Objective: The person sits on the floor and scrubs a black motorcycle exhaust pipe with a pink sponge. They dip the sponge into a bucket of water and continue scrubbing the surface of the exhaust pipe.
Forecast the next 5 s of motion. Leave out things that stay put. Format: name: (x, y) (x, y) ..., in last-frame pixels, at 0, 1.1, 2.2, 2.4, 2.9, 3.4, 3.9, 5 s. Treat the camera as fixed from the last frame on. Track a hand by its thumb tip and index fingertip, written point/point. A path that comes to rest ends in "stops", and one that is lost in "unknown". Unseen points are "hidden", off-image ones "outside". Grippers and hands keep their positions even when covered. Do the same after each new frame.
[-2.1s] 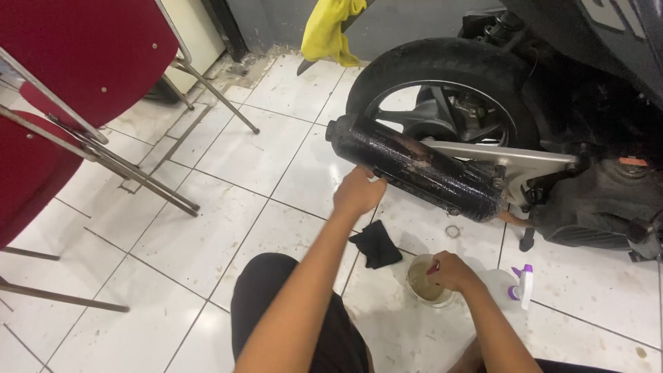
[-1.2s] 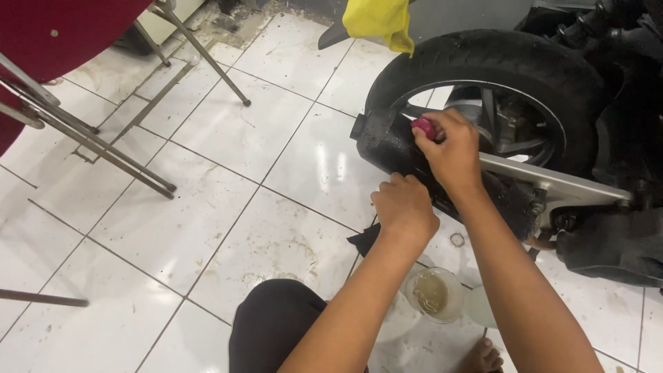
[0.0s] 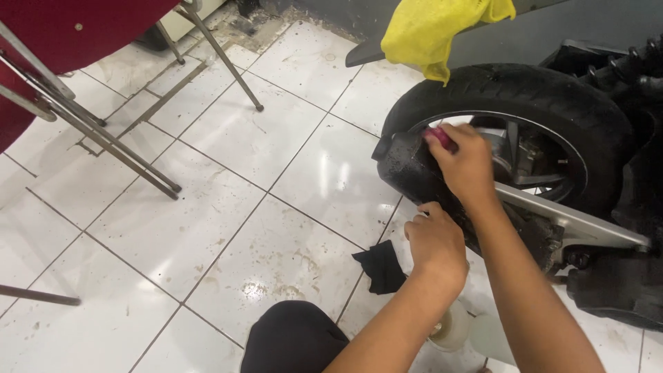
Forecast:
small pink-handled scrubber: (440, 138) (386, 162) (414, 126) (406, 142) (407, 128) (404, 132) (396, 149) (382, 165)
left hand: (440, 262)/(432, 219) (447, 257)/(438, 225) (446, 263)/(435, 221) (446, 259)/(434, 221) (444, 257)/(435, 223) (445, 264)/(435, 223) (446, 256)/(435, 223) (450, 257)/(443, 233)
right hand: (428, 137)/(436, 129) (382, 163)/(378, 154) (409, 126)/(408, 121) (399, 142)/(397, 132) (397, 133)/(399, 134) (396, 136)/(405, 140) (391, 147)/(388, 140) (382, 172)/(376, 162)

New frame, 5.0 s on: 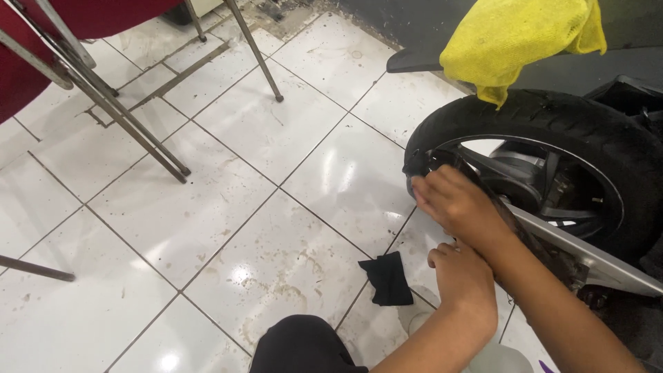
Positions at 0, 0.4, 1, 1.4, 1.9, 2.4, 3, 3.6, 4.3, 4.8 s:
small pink-handled scrubber: (418, 185) (451, 158) (443, 141) (440, 142) (450, 143) (461, 143) (451, 136) (414, 173) hidden hidden
left hand: (469, 285)/(463, 259) (467, 286)/(459, 246) (466, 275)/(457, 245) (470, 276)/(456, 246) (472, 284)/(467, 266) (470, 282)/(456, 246) (467, 285)/(456, 245) (469, 284)/(455, 247) (462, 298)/(457, 251) (468, 288)/(462, 279)
right hand: (416, 192)/(413, 182) (446, 154)/(446, 152) (437, 142)/(456, 152) (437, 143)/(456, 152) (430, 171)/(425, 184) (452, 144)/(450, 153) (443, 141)/(465, 142) (449, 175)/(412, 172) (421, 194)/(414, 198) (409, 204)/(410, 210)

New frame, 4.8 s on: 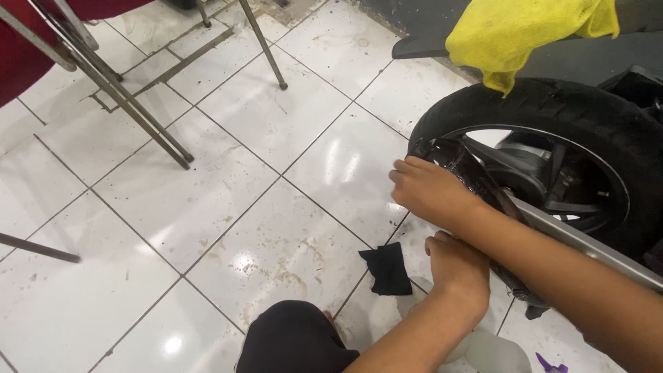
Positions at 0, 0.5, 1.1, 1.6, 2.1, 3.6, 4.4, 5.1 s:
small pink-handled scrubber: hidden hidden (503, 186) (519, 217) (524, 234) (555, 295) (568, 296) (571, 291)
left hand: (467, 276)/(462, 268) (465, 280)/(462, 249) (464, 283)/(455, 237) (457, 274)/(451, 236) (462, 272)/(451, 234) (468, 271)/(452, 229) (463, 268)/(446, 228) (466, 267)/(445, 228)
right hand: (411, 191)/(412, 198) (421, 188)/(418, 186) (489, 178)/(494, 172) (511, 213)/(517, 208) (517, 227)/(523, 223) (549, 291)/(566, 288) (566, 288)/(571, 287) (567, 284)/(572, 282)

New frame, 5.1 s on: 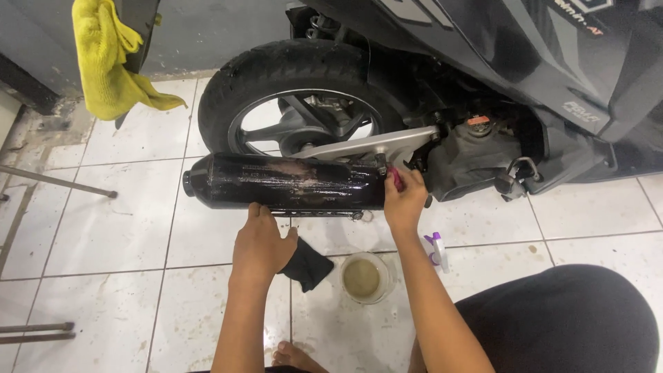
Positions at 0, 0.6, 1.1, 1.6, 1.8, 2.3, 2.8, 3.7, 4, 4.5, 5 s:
small pink-handled scrubber: (396, 178) (397, 166) (362, 164) (356, 162) (385, 160) (388, 159) (332, 161) (308, 163) (328, 156) (331, 153) (338, 162)
right hand: (389, 176)/(392, 171) (391, 165)/(391, 157) (360, 159)/(362, 156) (351, 157)/(354, 153) (381, 158)/(382, 156) (385, 157)/(385, 161) (328, 161)/(327, 156) (298, 162)/(300, 157) (322, 158)/(324, 157) (326, 157)/(330, 157) (333, 162)/(335, 160)

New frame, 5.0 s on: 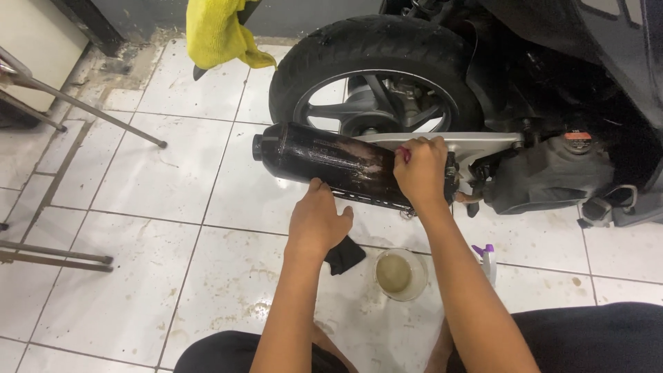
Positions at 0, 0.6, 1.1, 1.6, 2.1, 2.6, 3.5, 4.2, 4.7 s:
small pink-handled scrubber: (404, 154) (395, 169) (290, 146) (305, 146) (304, 148) (300, 157) (295, 176) (333, 168) (320, 161)
left hand: (347, 210)/(324, 192) (347, 212)/(323, 192) (339, 235)/(330, 210) (348, 236)/(331, 204) (350, 238)/(337, 206) (347, 237)/(337, 202) (342, 249)/(339, 236) (343, 226)/(328, 202) (329, 197)/(322, 187)
right hand: (399, 153)/(401, 152) (390, 164)/(392, 161) (292, 148)/(288, 147) (292, 145)/(290, 138) (292, 145)/(290, 141) (289, 153)/(289, 153) (299, 182)/(301, 184) (341, 173)/(332, 173) (327, 166)/(318, 167)

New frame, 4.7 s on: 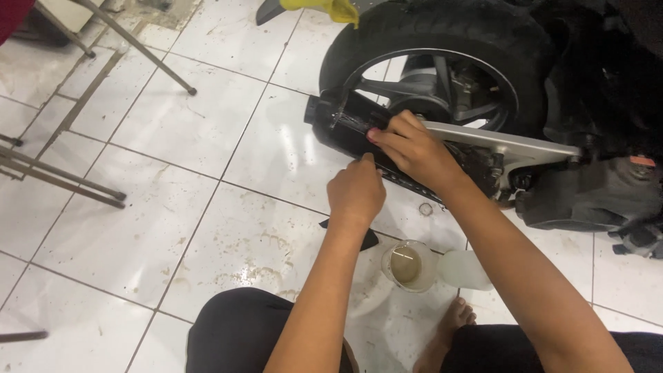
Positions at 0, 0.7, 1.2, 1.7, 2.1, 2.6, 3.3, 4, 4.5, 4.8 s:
small pink-handled scrubber: (374, 135) (404, 149) (449, 171) (476, 191) (465, 177) (497, 197) (503, 188) (498, 188) (505, 187) (503, 185)
right hand: (379, 141)/(370, 139) (410, 157)/(404, 156) (452, 175)/(446, 175) (472, 195)/(474, 189) (458, 175)/(460, 167) (495, 188)/(499, 189) (498, 181)/(499, 178) (496, 188)/(492, 184) (502, 180)/(502, 177) (501, 180)/(500, 176)

